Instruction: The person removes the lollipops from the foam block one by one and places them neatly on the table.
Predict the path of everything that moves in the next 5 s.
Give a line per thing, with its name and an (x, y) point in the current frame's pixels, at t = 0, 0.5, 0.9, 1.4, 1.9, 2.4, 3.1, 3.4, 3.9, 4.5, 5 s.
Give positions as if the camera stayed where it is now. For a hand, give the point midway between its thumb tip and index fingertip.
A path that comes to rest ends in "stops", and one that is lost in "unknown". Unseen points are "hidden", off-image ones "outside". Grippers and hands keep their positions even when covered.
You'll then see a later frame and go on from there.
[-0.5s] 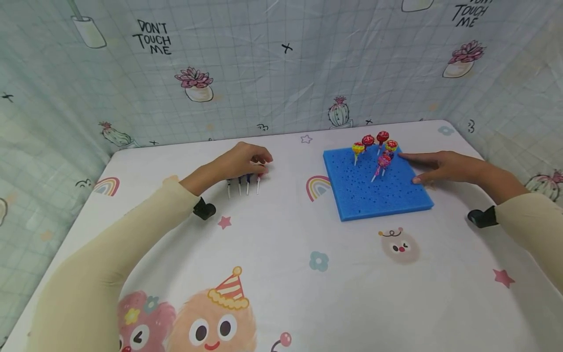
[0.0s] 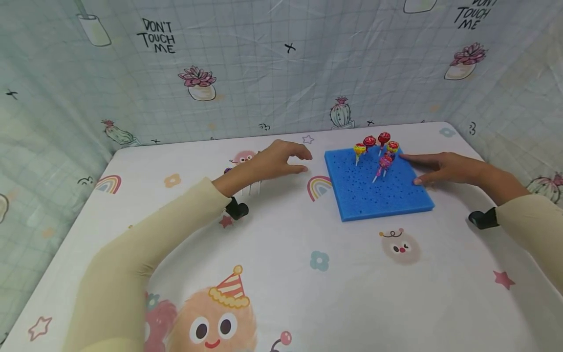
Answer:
yellow lollipop: (360, 151) (360, 151) (360, 151) (361, 152) (361, 152) (361, 150) (361, 151) (360, 142) (345, 144) (321, 148) (294, 152)
left hand: (307, 165) (335, 155) (351, 147) (361, 149) (363, 148) (363, 147) (363, 146) (361, 138) (349, 139) (323, 140) (296, 148)

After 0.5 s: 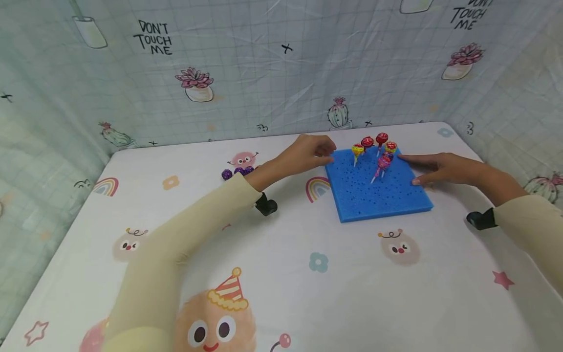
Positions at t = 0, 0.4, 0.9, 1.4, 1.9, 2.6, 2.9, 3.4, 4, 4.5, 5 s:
yellow lollipop: (357, 152) (357, 152) (359, 153) (359, 153) (359, 150) (359, 151) (357, 143) (343, 144) (319, 149) (291, 153) (277, 160)
left hand: (333, 156) (348, 147) (359, 149) (360, 149) (361, 147) (361, 147) (359, 138) (346, 140) (321, 141) (293, 149) (279, 159)

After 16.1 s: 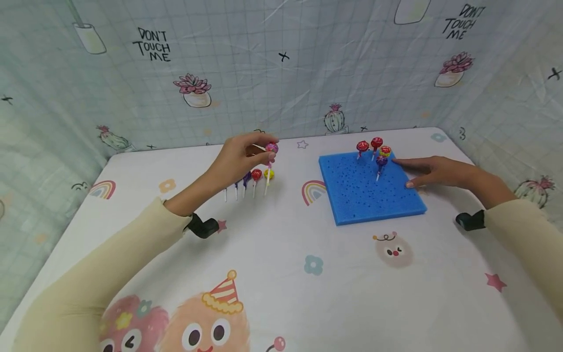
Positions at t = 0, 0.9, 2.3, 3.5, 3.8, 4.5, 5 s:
pink lollipop: (271, 154) (248, 180) (221, 204) (221, 202) (225, 202) (223, 205) (221, 205)
left hand: (274, 150) (249, 178) (220, 201) (218, 199) (222, 198) (219, 201) (218, 190)

